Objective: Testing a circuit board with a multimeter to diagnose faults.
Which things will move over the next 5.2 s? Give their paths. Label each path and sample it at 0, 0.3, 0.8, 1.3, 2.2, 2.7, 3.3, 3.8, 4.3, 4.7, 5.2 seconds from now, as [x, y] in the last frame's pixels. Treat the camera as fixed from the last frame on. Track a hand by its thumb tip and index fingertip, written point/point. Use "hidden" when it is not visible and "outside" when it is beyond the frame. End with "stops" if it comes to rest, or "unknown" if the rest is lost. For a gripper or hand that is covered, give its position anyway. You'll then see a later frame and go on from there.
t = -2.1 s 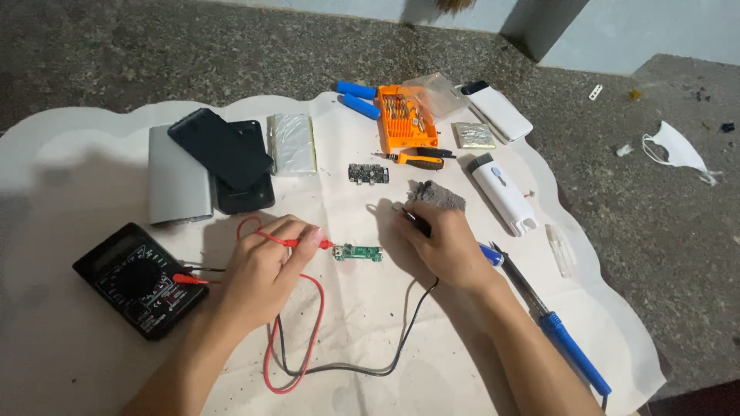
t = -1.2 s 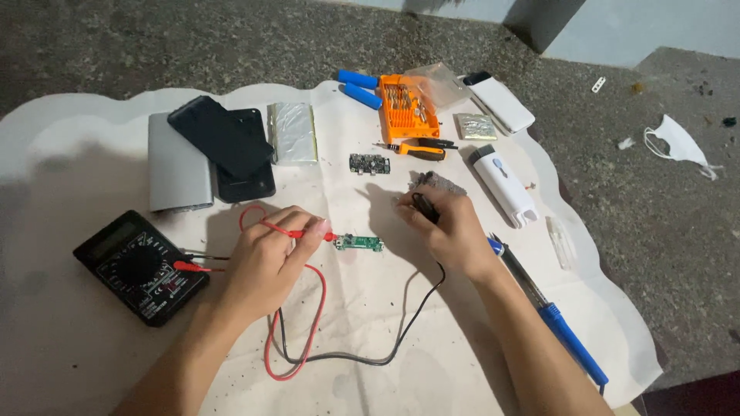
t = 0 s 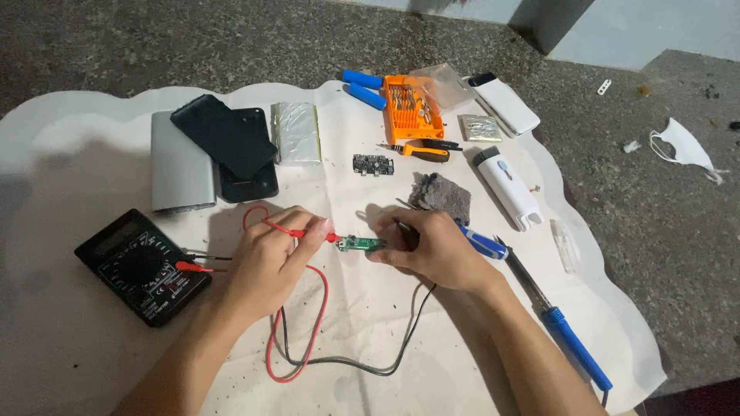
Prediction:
red multimeter probe: [309, 235] [310, 236] [313, 236] [309, 232] [311, 237] [313, 238] [313, 236] [315, 241] [324, 254] stops
black multimeter probe: [408, 231] [405, 232] [405, 235] [408, 233] [417, 224] [418, 223] [419, 223] [419, 230] [398, 249] [390, 250] [385, 254]
green circuit board: [361, 243] [361, 247] [362, 242] [362, 241] [364, 245] [362, 245] [364, 245] [365, 279] stops
left hand: [324, 225]/[321, 237] [322, 226]/[320, 238] [322, 221]/[320, 238] [321, 223]/[317, 245] [324, 222]/[321, 248] [325, 223]/[322, 247] [326, 224]/[322, 248] [330, 232]/[323, 253] [339, 235]/[326, 264] [340, 237]/[332, 264] [345, 240]/[336, 266]
right hand: [374, 259]/[378, 233] [371, 261]/[383, 244] [378, 248]/[379, 236] [379, 252]/[381, 228] [405, 196]/[404, 224] [407, 193]/[407, 223] [407, 195]/[407, 224] [399, 203]/[403, 237] [374, 235]/[389, 267] [367, 233]/[376, 263] [361, 239]/[370, 263]

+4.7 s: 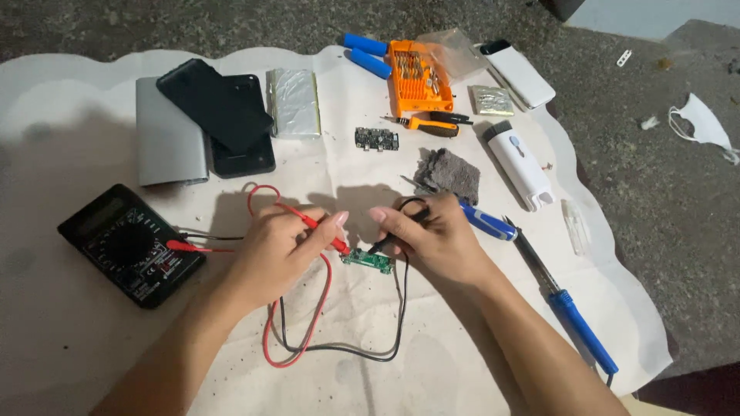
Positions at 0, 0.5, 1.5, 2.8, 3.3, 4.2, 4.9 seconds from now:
left hand: [343, 218]/[334, 246] [348, 221]/[338, 248] [345, 218]/[329, 249] [342, 210]/[335, 243] [342, 213]/[337, 241] [345, 209]/[342, 232] [345, 210]/[339, 233]
right hand: [371, 214]/[381, 245] [365, 220]/[373, 246] [369, 216]/[380, 243] [371, 214]/[378, 242] [369, 210]/[375, 239] [375, 196]/[381, 237] [376, 202]/[386, 241]

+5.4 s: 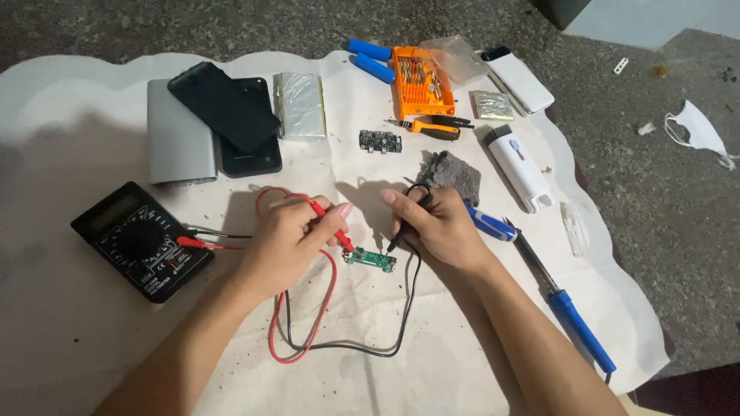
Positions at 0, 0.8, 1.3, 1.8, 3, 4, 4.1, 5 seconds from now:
red multimeter probe: [331, 223] [329, 223] [330, 225] [326, 220] [327, 220] [334, 231] [334, 232] [345, 238]
left hand: [349, 209]/[341, 234] [348, 210]/[342, 234] [349, 210]/[344, 233] [345, 201]/[342, 229] [346, 203]/[338, 228] [355, 221]/[338, 238] [354, 220]/[338, 235] [364, 227]/[350, 244]

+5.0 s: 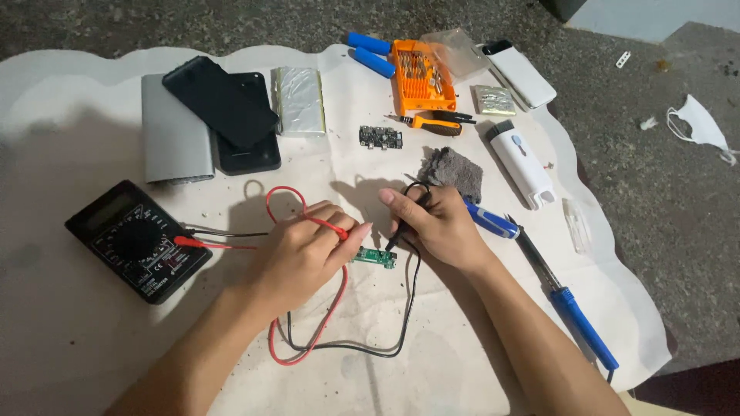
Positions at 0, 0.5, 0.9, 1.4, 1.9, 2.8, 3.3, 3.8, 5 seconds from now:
red multimeter probe: [345, 237] [351, 239] [340, 226] [327, 219] [327, 221] [329, 227] [328, 227] [327, 226] [325, 217]
left hand: [363, 226]/[349, 242] [372, 230]/[360, 237] [359, 216]/[343, 228] [347, 201]/[339, 227] [344, 203]/[334, 229] [350, 205]/[340, 237] [347, 203]/[337, 236] [348, 207]/[340, 239] [340, 198]/[339, 224]

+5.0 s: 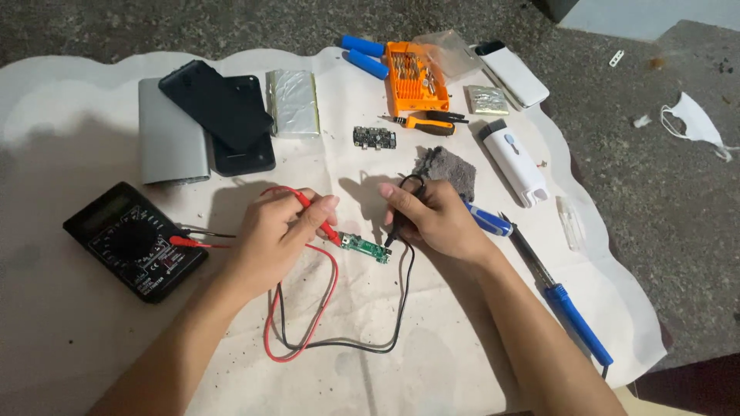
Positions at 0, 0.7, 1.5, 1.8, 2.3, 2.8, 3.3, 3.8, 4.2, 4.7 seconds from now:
red multimeter probe: [318, 218] [326, 223] [319, 207] [321, 207] [319, 200] [310, 192] [326, 217] [327, 217] [333, 215] [334, 217]
black multimeter probe: [401, 216] [399, 221] [406, 201] [409, 195] [408, 189] [408, 188] [405, 197] stops
green circuit board: [365, 247] [364, 249] [363, 217] [365, 210] [359, 194] [361, 224] stops
left hand: [332, 200]/[333, 226] [341, 206]/[342, 227] [327, 197]/[332, 207] [329, 197]/[334, 202] [326, 194]/[334, 192] [316, 185]/[327, 186] [340, 207]/[342, 216] [341, 207]/[340, 222] [344, 205]/[346, 214] [349, 207]/[349, 215]
right hand: [381, 192]/[384, 229] [385, 184]/[383, 219] [404, 156]/[394, 187] [409, 154]/[397, 186] [415, 145]/[398, 181] [421, 147]/[404, 183] [391, 168]/[388, 198] [386, 171]/[386, 206] stops

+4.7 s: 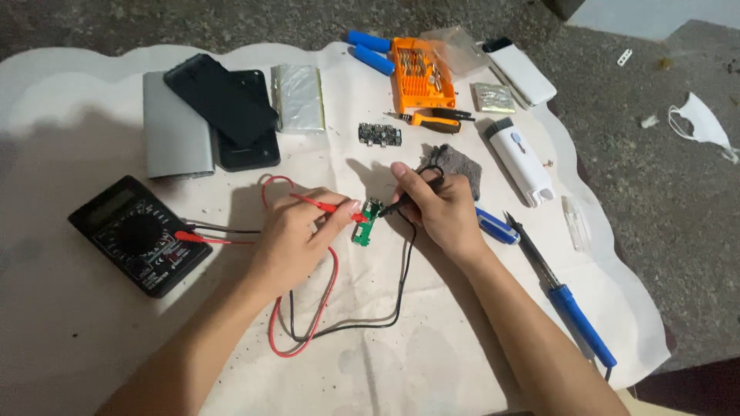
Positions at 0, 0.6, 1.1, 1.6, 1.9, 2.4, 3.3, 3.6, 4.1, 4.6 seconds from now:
red multimeter probe: [341, 213] [333, 215] [327, 220] [331, 223] [332, 224] [333, 225] [334, 225] [332, 225] [334, 223] [337, 221]
black multimeter probe: [408, 198] [404, 205] [385, 229] [394, 220] [392, 220] [394, 219] [396, 217] [399, 214] [397, 220] [394, 223]
green circuit board: [367, 222] [363, 232] [352, 269] stops
left hand: [356, 203]/[356, 211] [347, 200]/[344, 218] [346, 205]/[339, 232] stops
right hand: [394, 167]/[392, 201] [388, 174]/[389, 211] [362, 207]/[369, 242] [370, 189]/[374, 225] [371, 190]/[375, 226] [370, 191]/[373, 227] [373, 187]/[377, 225] [381, 181]/[382, 222] [374, 197]/[378, 231] [368, 199]/[380, 233]

